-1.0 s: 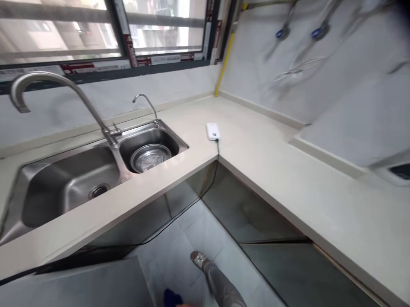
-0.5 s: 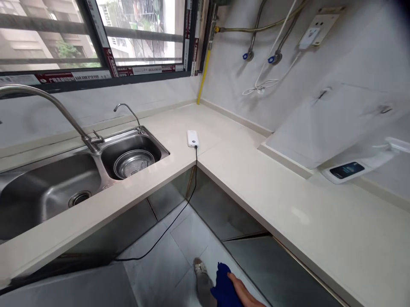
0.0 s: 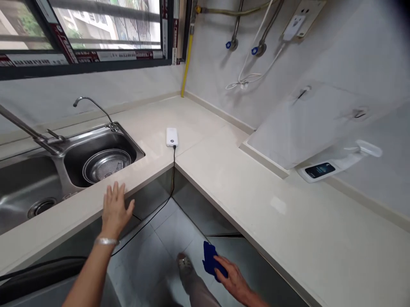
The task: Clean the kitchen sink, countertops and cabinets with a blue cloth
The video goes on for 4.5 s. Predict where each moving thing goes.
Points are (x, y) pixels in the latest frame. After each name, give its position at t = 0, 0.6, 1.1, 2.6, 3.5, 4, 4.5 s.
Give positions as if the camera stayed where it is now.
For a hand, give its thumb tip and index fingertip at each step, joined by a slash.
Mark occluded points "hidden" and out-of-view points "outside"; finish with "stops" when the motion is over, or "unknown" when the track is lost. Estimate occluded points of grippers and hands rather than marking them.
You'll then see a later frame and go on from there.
blue cloth: hidden (187, 184) (249, 257) (261, 255) (196, 185) (242, 233) (275, 274)
left hand: (133, 199)/(124, 185) (135, 192)/(121, 175) (136, 192)/(123, 175) (132, 200)/(124, 177) (137, 196)/(127, 175) unknown

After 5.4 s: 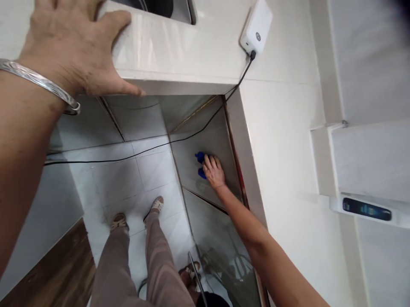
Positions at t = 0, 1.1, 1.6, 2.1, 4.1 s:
blue cloth: (202, 165) (196, 164) (189, 184) (180, 168) (180, 178)
left hand: (149, 84)/(126, 17) (143, 101)/(142, 59) (156, 229)/(163, 225) unknown
right hand: (206, 168)/(203, 163) (200, 171)/(197, 165) (191, 183)/(186, 181) (181, 170)/(178, 167) (179, 178)/(179, 177)

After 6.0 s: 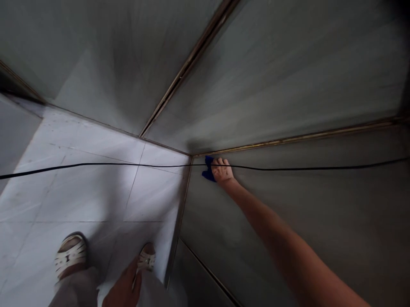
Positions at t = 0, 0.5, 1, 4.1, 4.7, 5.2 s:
blue cloth: (209, 169) (210, 168) (198, 210) hidden (195, 192) (174, 253)
left hand: (136, 271)/(139, 259) (134, 266)/(138, 254) (135, 262)/(138, 252) (145, 302)/(148, 285) (138, 302)/(140, 286) (136, 302)/(139, 286)
right hand: (215, 168)/(213, 166) (212, 168)/(211, 168) (200, 214)/(195, 211) unknown

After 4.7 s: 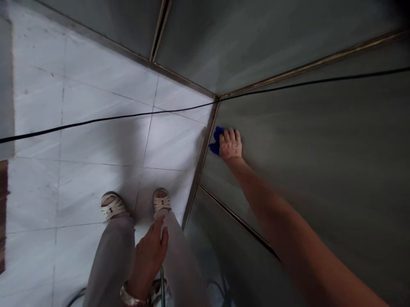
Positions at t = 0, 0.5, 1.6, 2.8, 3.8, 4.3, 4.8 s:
blue cloth: (217, 141) (191, 197) (204, 172) (194, 193) (188, 200) (189, 209) (208, 182)
left hand: (163, 230)/(164, 219) (161, 230)/(162, 219) (166, 229)/(167, 217) (176, 231)/(176, 219) (180, 230)/(180, 221) (184, 229)/(185, 220) (172, 233)/(175, 222)
right hand: (221, 144)/(220, 138) (192, 206)/(190, 201) (198, 180)/(198, 178) (194, 201)/(195, 196) (186, 208)/(191, 198) (190, 213)/(187, 207) (196, 192)/(197, 191)

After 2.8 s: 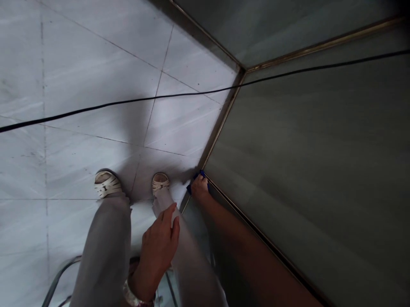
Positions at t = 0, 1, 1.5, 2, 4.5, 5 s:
blue cloth: (196, 181) (188, 187) (189, 197) (214, 171) (199, 182) (214, 159)
left hand: (175, 221)/(175, 208) (179, 221)/(180, 210) (184, 221)/(186, 210) (170, 223)/(174, 211) (172, 220)/(176, 212) (169, 220)/(173, 210)
right hand: (195, 189)/(196, 183) (186, 194)/(192, 185) (190, 200)/(187, 194) (198, 179)/(200, 179) (185, 195)/(184, 192) (202, 163)/(199, 160)

